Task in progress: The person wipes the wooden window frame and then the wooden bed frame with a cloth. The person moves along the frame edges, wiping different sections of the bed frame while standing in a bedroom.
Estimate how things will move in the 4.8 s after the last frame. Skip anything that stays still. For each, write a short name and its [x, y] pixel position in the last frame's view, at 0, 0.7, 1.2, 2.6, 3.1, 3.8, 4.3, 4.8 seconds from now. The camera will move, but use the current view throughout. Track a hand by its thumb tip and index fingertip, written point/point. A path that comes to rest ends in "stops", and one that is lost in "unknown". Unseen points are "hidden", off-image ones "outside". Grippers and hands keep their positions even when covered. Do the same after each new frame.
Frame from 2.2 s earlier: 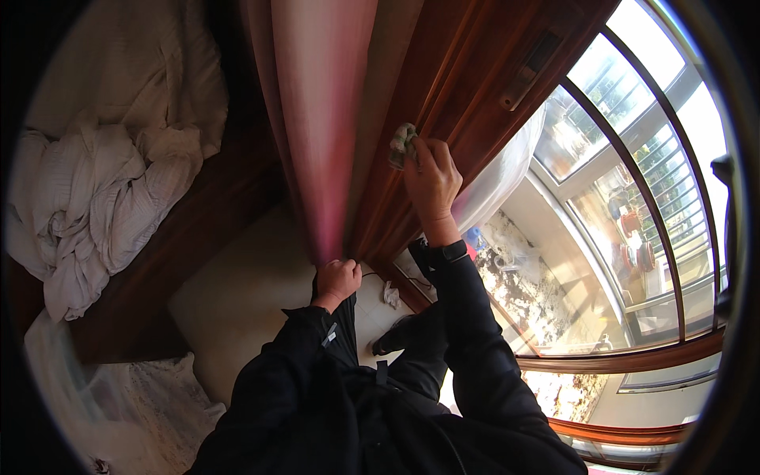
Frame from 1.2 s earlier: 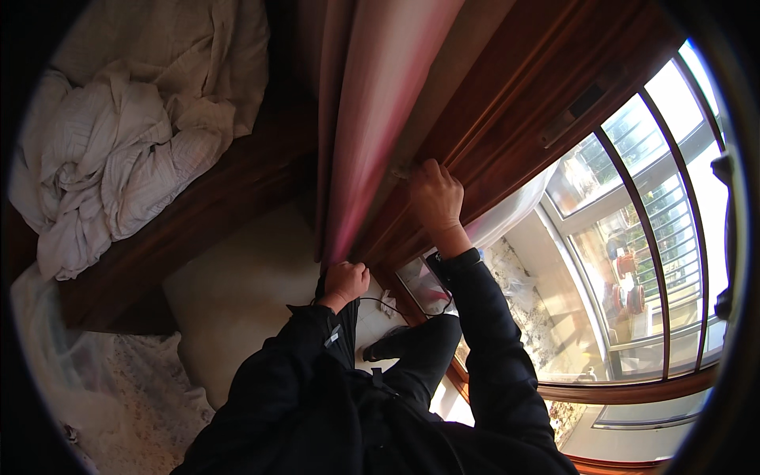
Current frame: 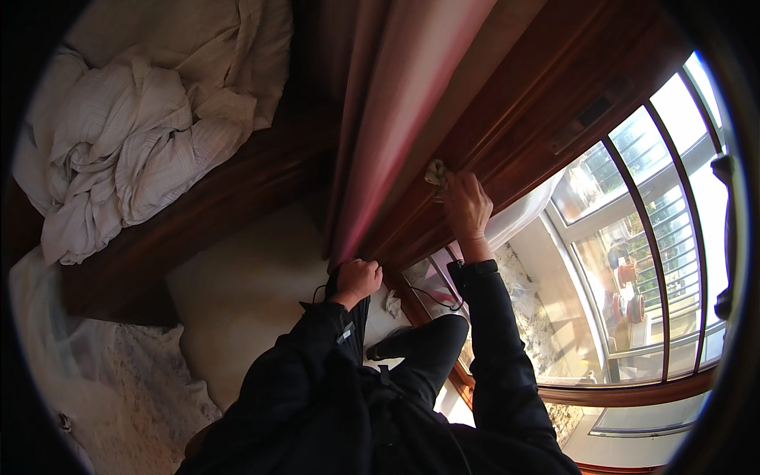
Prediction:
small green cloth: [437, 177] [414, 143] [509, 167] [469, 268] [538, 160] [522, 152] [525, 151] [533, 139]
left hand: [381, 266]/[372, 273] [407, 281]/[412, 257] [406, 273]/[408, 274] [353, 373]/[355, 358] [334, 321]/[340, 309] [304, 321]/[305, 309] [316, 314]/[318, 302] [324, 312]/[328, 302]
right hand: [448, 186]/[449, 172] [428, 154]/[437, 132] [518, 180]/[537, 159] [477, 267]/[481, 259] [546, 155]/[552, 148] [530, 144]/[536, 143] [532, 151]/[542, 147] [538, 147]/[547, 139]

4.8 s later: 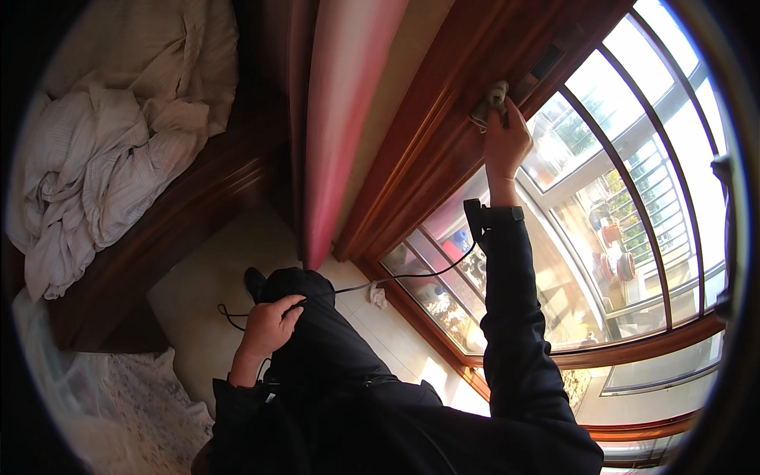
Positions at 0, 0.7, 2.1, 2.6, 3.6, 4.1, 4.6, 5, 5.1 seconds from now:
small green cloth: [489, 103] [443, 132] [233, 147] [222, 165] [193, 174] [179, 193] [187, 191] [261, 134] [243, 146]
left hand: [302, 309]/[304, 298] [300, 308]/[302, 298] [267, 300]/[266, 290] [252, 305]/[249, 297] stops
right hand: [496, 110]/[505, 101] [450, 133]/[459, 121] [243, 140]/[230, 137] [235, 159]/[220, 155] [204, 169]/[190, 167] [195, 178]/[181, 180] [209, 180]/[193, 179] [271, 139]/[266, 131] [257, 150]/[250, 140]

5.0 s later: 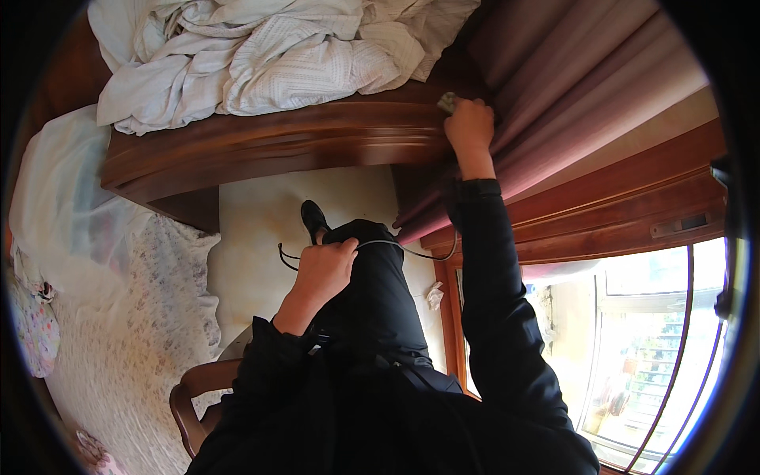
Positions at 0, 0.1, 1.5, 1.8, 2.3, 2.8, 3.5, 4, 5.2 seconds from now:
small green cloth: [448, 103] [428, 104] [454, 109] [441, 117] [427, 115] [404, 81] [373, 91] [353, 108] [475, 100]
left hand: [355, 253]/[352, 246] [355, 254]/[354, 247] [358, 258]/[356, 248] [360, 258]/[359, 247] [360, 257]/[366, 234] [359, 258]/[368, 240] stops
right hand: [456, 114]/[453, 103] [440, 116]/[436, 103] [470, 107]/[457, 98] [461, 115]/[446, 103] [443, 109]/[429, 101] [419, 80]/[406, 73] [391, 88]/[377, 82] [371, 100]/[358, 94] [476, 98]/[484, 99]

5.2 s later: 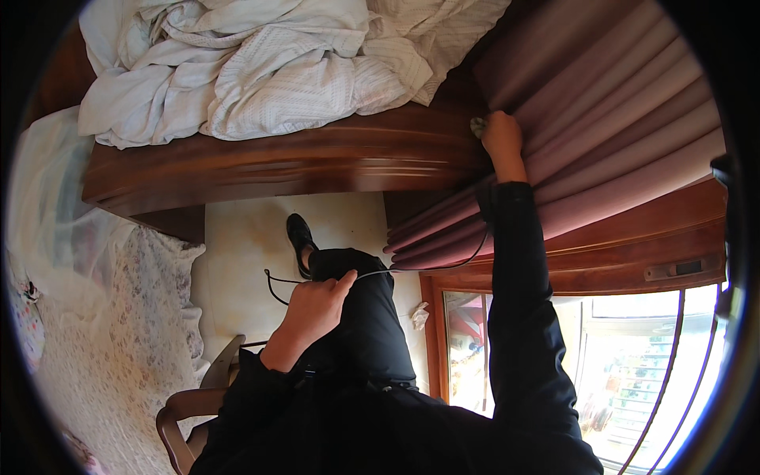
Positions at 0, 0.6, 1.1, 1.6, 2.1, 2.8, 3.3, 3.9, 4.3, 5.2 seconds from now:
small green cloth: [477, 126] [473, 76] [452, 92] [446, 151] [366, 154] [231, 190] [272, 151] [308, 150] [157, 154] [150, 165]
left hand: [344, 291]/[352, 274] [334, 296]/[350, 271] [341, 294]/[355, 274] [346, 290]/[358, 276] [361, 287]/[357, 271] [232, 192]/[225, 174] [252, 157]/[261, 146] [288, 156]/[300, 141] [151, 163]/[158, 147] [135, 181]/[139, 164]
right hand: [479, 124]/[487, 125] [483, 78]/[484, 79] [468, 92]/[456, 84] [466, 150]/[451, 140] [385, 154]/[378, 146] [348, 263]/[339, 234] [338, 284]/[332, 279] [333, 288]/[326, 279] [336, 288]/[331, 279] [331, 285]/[324, 277]

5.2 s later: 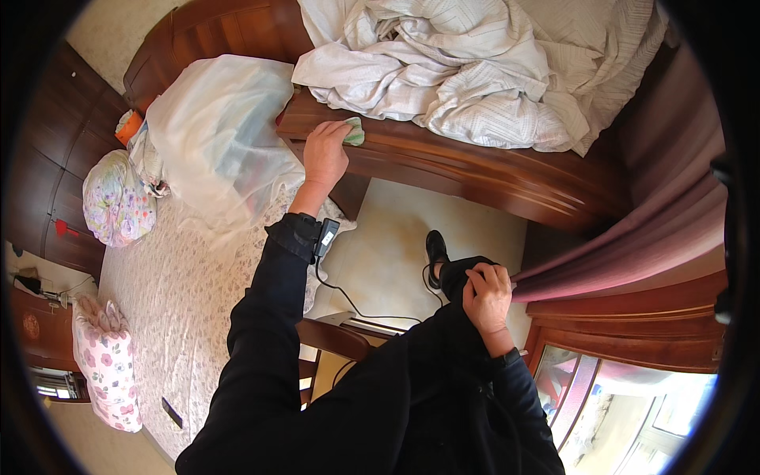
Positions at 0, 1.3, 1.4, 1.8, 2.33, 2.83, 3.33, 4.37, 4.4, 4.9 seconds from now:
small green cloth: [353, 132] [303, 115] [303, 112] [310, 120] [304, 118] [299, 116] [311, 115] [338, 115] [339, 115] [368, 123]
left hand: [334, 138]/[343, 127] [293, 125]/[302, 113] [292, 122]/[300, 113] [294, 127]/[304, 114] [304, 96]/[303, 94] [285, 126]/[295, 114] [298, 121]/[307, 109] [334, 113]/[336, 110] [335, 115]/[338, 111] [357, 121]/[369, 116]
right hand: [473, 281]/[471, 272] [465, 274]/[463, 266] [465, 273]/[463, 265] [464, 273]/[462, 265] [459, 270]/[457, 261] [464, 273]/[461, 267] [457, 269]/[455, 262] [464, 273]/[462, 268] stops

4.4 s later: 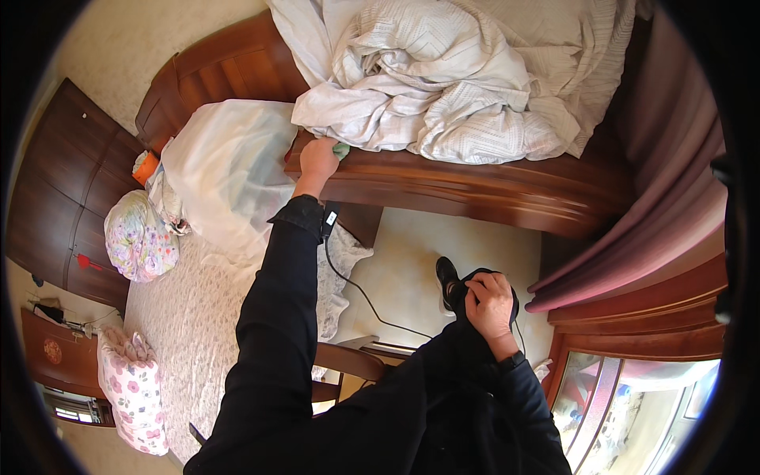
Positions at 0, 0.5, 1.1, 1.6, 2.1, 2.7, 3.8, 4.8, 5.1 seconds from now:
small green cloth: [341, 150] [369, 155] [390, 154] [441, 180] [344, 170] [287, 165] [312, 191] [343, 189] [352, 187]
left hand: [337, 150]/[340, 146] [358, 154]/[368, 148] [377, 153]/[391, 145] [427, 181]/[437, 172] [333, 177]/[342, 163] [285, 169]/[284, 155] [308, 194]/[302, 181] [330, 201]/[335, 181] [342, 195]/[343, 181]

